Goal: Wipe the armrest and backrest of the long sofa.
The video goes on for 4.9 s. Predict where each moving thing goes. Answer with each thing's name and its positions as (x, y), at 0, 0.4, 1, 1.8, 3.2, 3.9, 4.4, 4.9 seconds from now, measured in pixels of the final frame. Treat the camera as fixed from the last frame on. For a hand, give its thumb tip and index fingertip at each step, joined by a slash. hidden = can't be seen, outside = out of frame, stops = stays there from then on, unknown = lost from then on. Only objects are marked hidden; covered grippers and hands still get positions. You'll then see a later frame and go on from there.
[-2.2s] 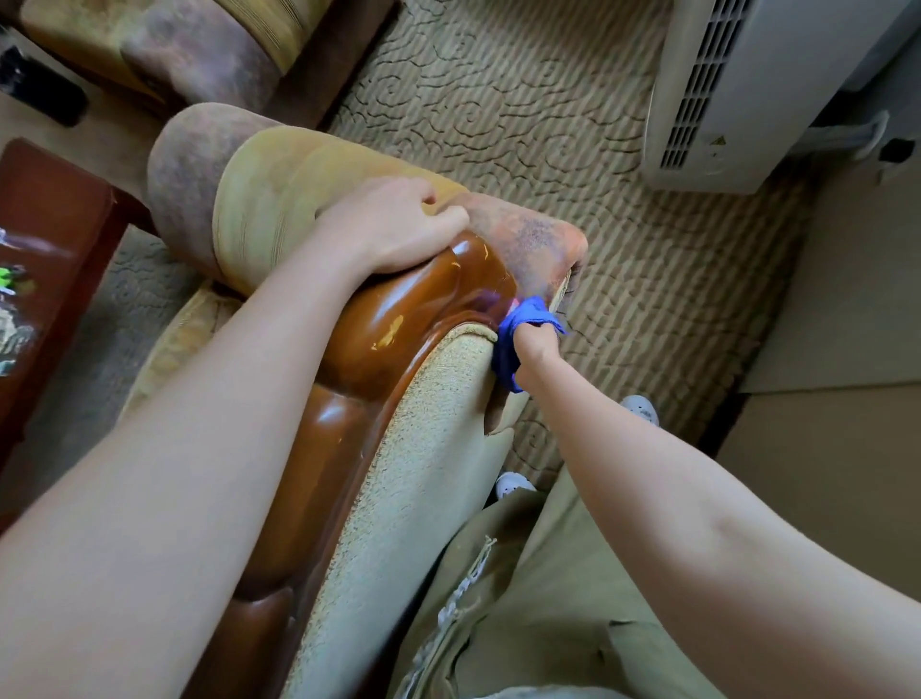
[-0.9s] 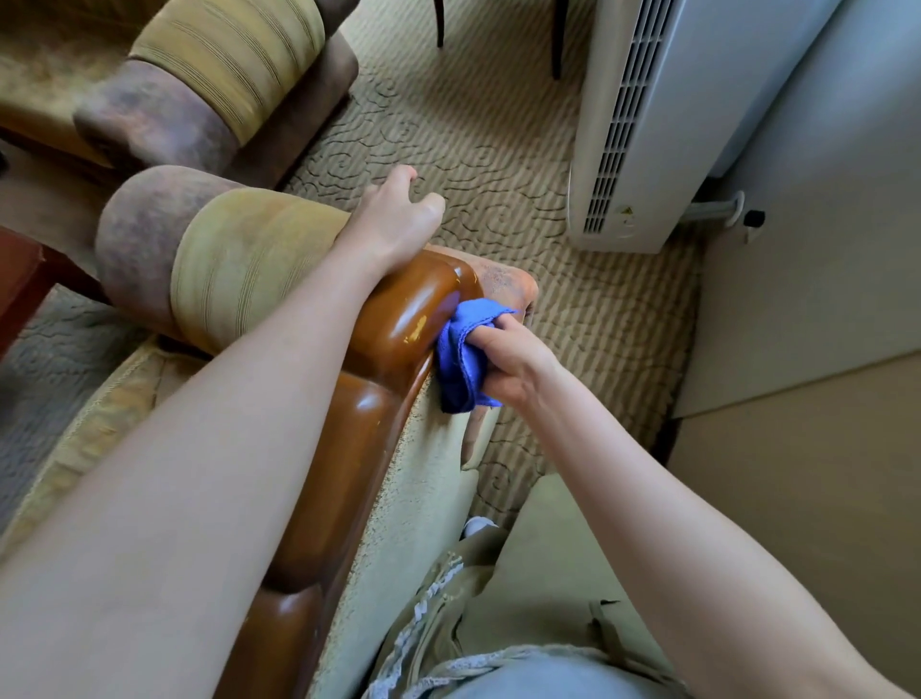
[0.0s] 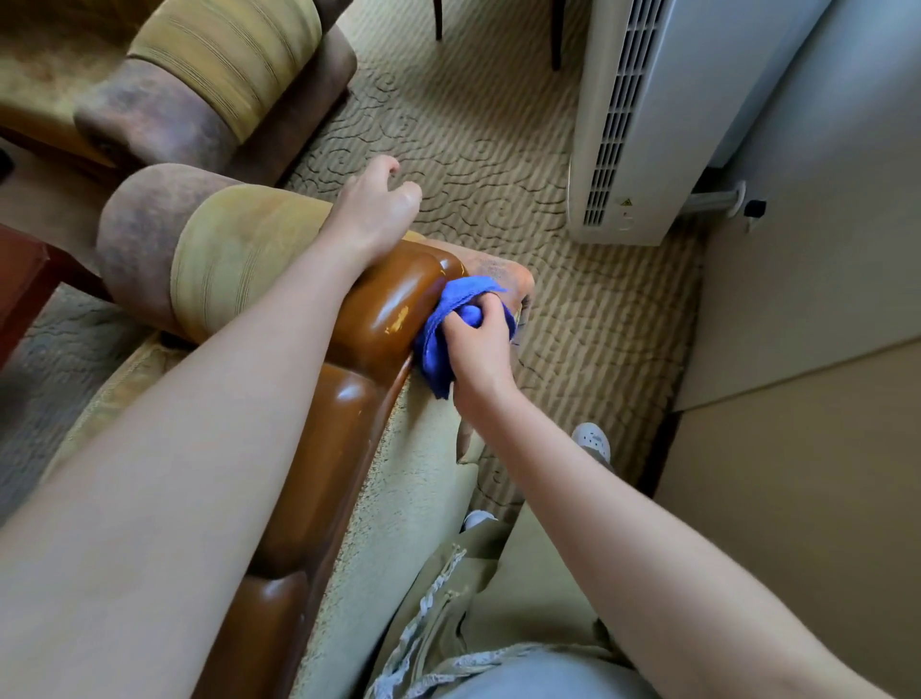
blue cleaning cloth: (458, 320) (291, 223) (300, 287) (319, 267) (359, 236) (258, 348) (232, 391) (203, 483)
left hand: (408, 185)/(400, 158) (264, 167)/(290, 174) (284, 328)/(292, 319) (301, 302)/(292, 299) (339, 236)/(343, 229) unknown
right hand: (452, 327)/(457, 310) (294, 277)/(272, 276) (283, 281)/(304, 293) (302, 257)/(314, 268) (345, 223)/(358, 228) (199, 321)/(229, 325) (160, 382)/(197, 396) (109, 515)/(173, 480)

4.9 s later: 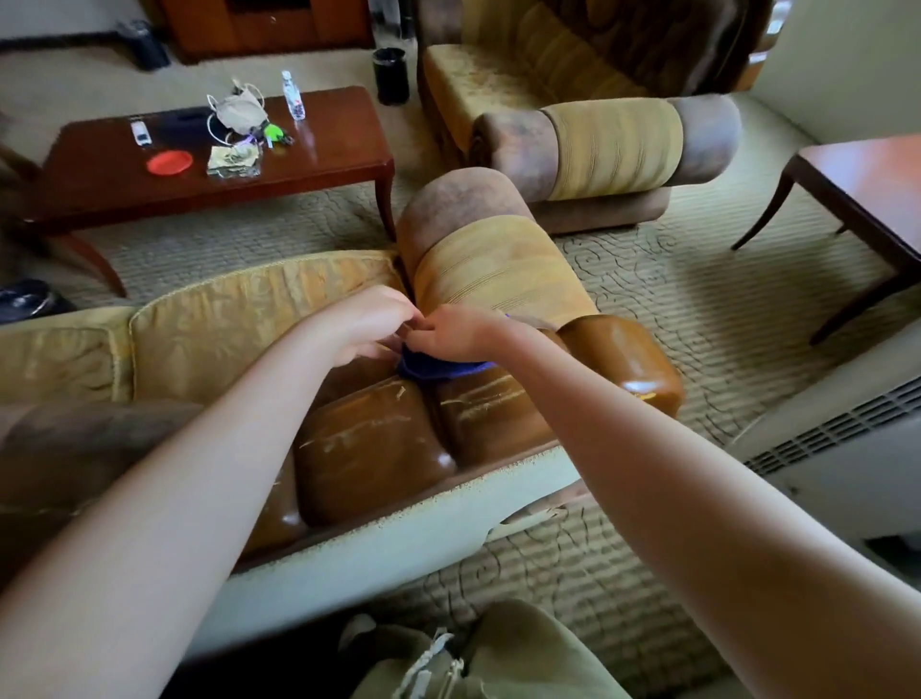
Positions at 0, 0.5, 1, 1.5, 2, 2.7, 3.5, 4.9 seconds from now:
blue cleaning cloth: (443, 365) (484, 327) (477, 364) (494, 331) (519, 335) (540, 447) (501, 479) (515, 478)
left hand: (411, 313)/(429, 320) (430, 337)/(451, 347) (412, 342)/(422, 359) (416, 354)/(412, 366) (452, 327)/(459, 318) (562, 376)/(566, 332) stops
right hand: (404, 333)/(425, 347) (497, 303)/(499, 300) (451, 389)/(450, 365) (464, 338)/(471, 314) (506, 349)/(526, 317) (531, 437)/(552, 449) (522, 475)/(534, 475) (534, 470)/(538, 469)

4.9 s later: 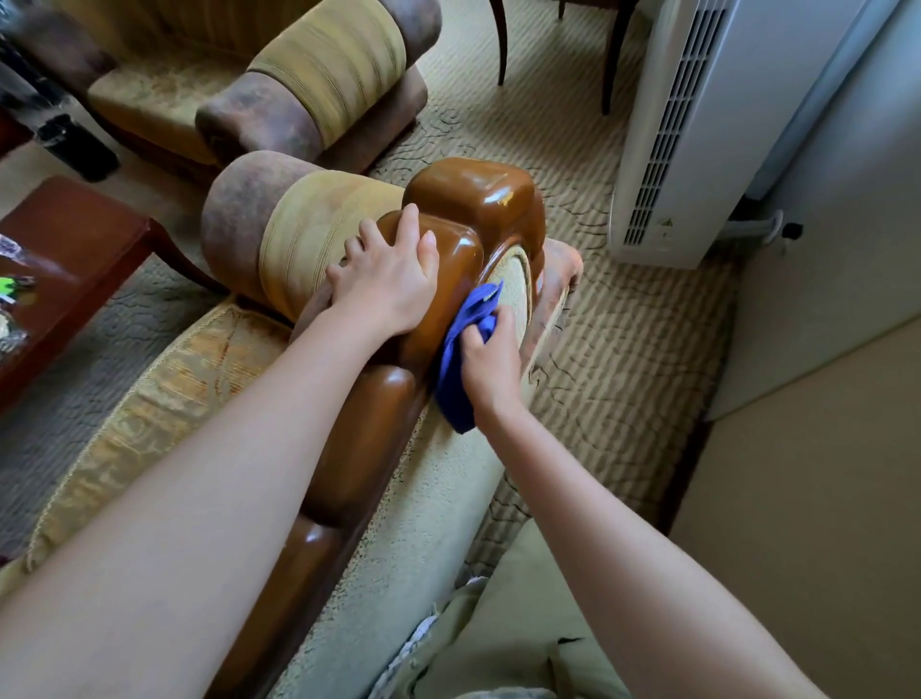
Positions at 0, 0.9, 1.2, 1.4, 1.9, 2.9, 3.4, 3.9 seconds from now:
blue cleaning cloth: (465, 349) (357, 455) (375, 347) (386, 347) (386, 341) (307, 369) (283, 411) (307, 371)
left hand: (425, 234)/(404, 201) (259, 403)/(273, 412) (242, 420)/(261, 417) (246, 420)/(258, 415) (240, 424)/(253, 412) (155, 465)/(169, 453) (177, 488)/(186, 494) (185, 486)/(186, 497)
right hand: (473, 329)/(475, 326) (330, 468)/(339, 422) (336, 366)/(354, 344) (368, 370)/(374, 349) (358, 384)/(359, 378) (235, 391)/(277, 362) (200, 479)/(233, 444) (235, 406)/(274, 361)

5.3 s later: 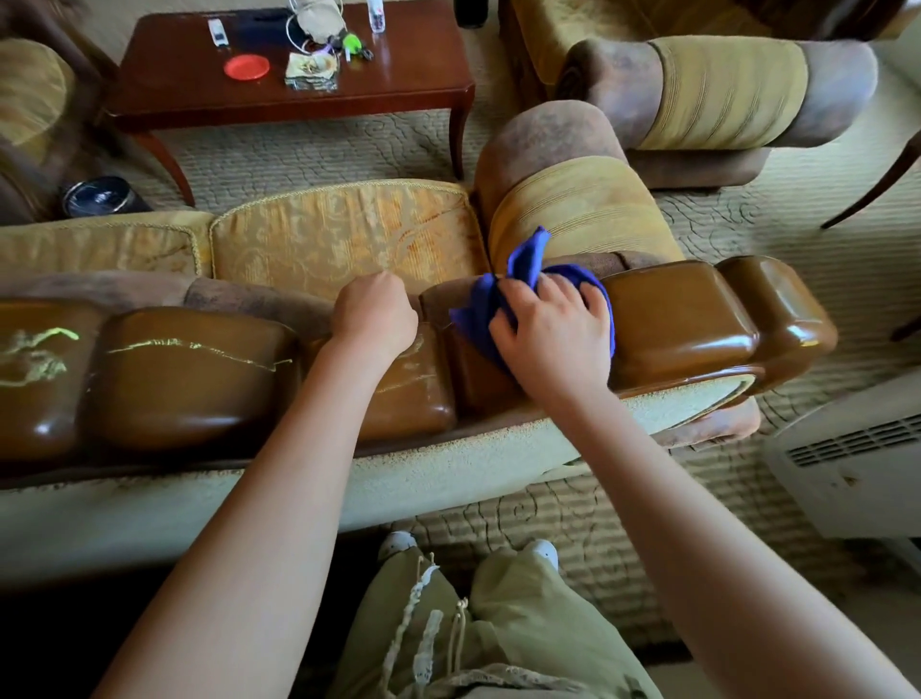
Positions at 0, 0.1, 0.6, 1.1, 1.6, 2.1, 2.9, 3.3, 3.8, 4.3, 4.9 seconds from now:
blue cleaning cloth: (530, 295) (524, 288) (559, 274) (503, 299) (581, 329) (597, 379) (593, 405) (483, 420) (419, 375) (373, 325) (363, 344)
left hand: (391, 297)/(393, 310) (393, 297)/(391, 311) (390, 298)/(385, 313) (390, 279)/(407, 287) (572, 306)/(581, 295) (591, 359)/(589, 361) (576, 348)/(575, 300) (545, 316)/(549, 254) (417, 287)/(421, 273) (289, 261)/(293, 277) (239, 285)/(256, 306)
right hand: (510, 310)/(515, 304) (491, 291)/(501, 297) (515, 278)/(534, 286) (400, 292)/(423, 309) (549, 350)/(557, 329) (548, 397)/(577, 374) (576, 416)/(599, 403) (491, 422)/(523, 404) (360, 364)/(382, 334) (295, 295)/(308, 305) (295, 294)/(308, 320)

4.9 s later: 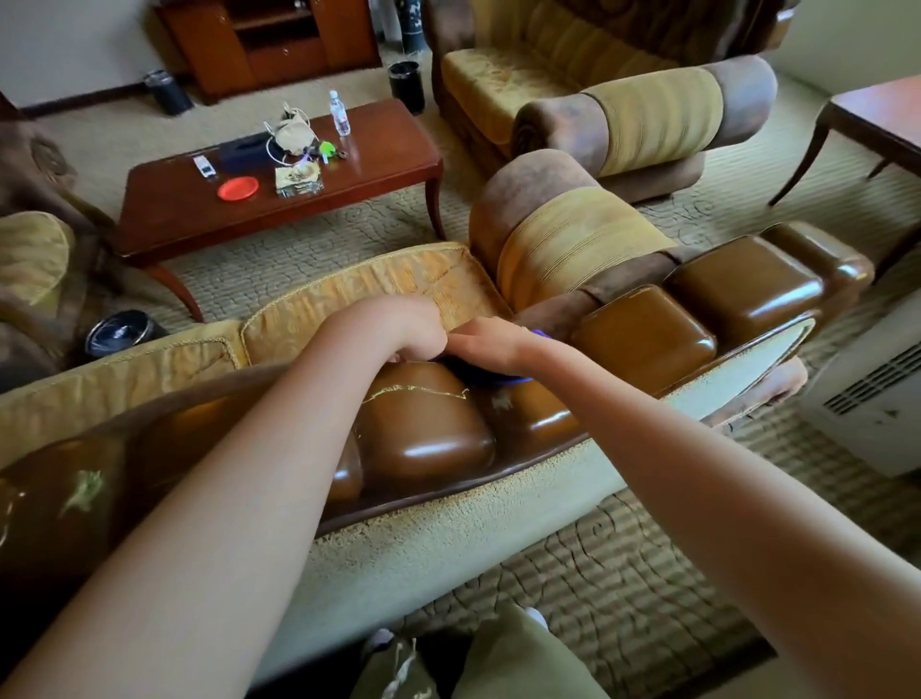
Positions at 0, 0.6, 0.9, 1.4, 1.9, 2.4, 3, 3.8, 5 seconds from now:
blue cleaning cloth: (504, 368) (525, 359) (533, 384) (477, 356) (520, 352) (557, 401) (639, 431) (583, 447) (399, 390)
left hand: (417, 336)/(422, 354) (448, 337)/(449, 346) (478, 334)/(480, 326) (426, 311)/(442, 308) (438, 338)/(447, 335) (503, 322)/(512, 328) (511, 349)/(528, 344) (516, 369)/(543, 357) (315, 352)/(305, 347)
right hand: (440, 339)/(447, 361) (477, 376)/(462, 367) (514, 422)/(498, 402) (449, 362)/(457, 361) (485, 335)/(508, 326) (521, 456)/(526, 420) (607, 445)/(638, 425) (577, 450)/(602, 426) (398, 418)/(358, 387)

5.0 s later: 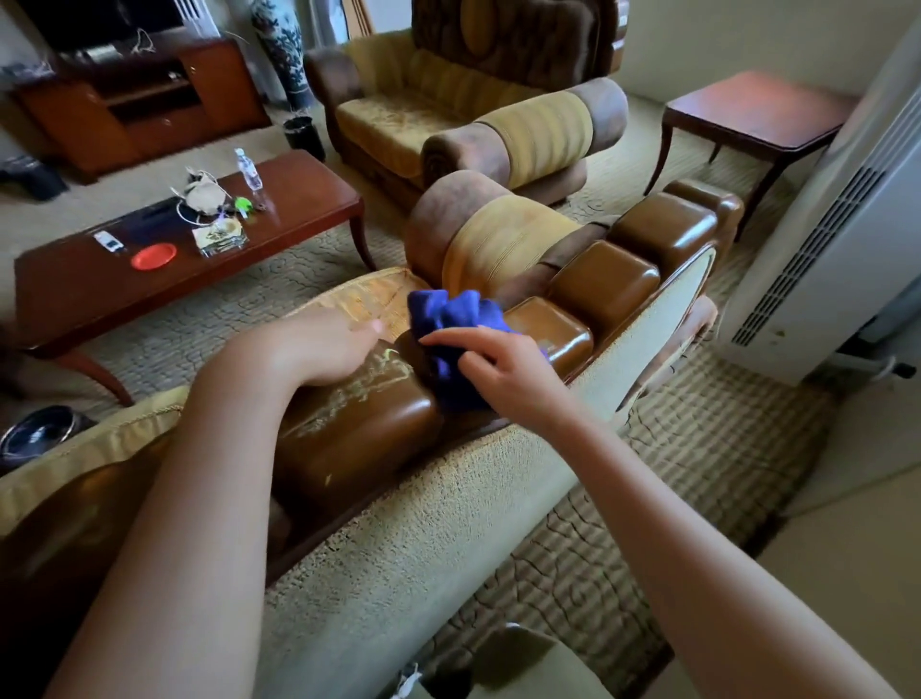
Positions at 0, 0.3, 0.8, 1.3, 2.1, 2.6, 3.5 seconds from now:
blue cleaning cloth: (458, 331) (416, 328) (426, 332) (445, 332) (459, 333) (426, 336) (455, 348)
left hand: (379, 318)/(352, 330) (350, 317)/(333, 338) (343, 331)/(327, 352) (340, 331)/(341, 344) (341, 343)/(338, 357) (346, 331)/(336, 337) (341, 342)/(343, 364)
right hand: (463, 354)/(421, 339) (392, 331)/(366, 319) (367, 325)/(381, 344) (395, 322)/(416, 334) (408, 316)/(429, 326) (381, 318)/(393, 337) (448, 380)/(431, 356)

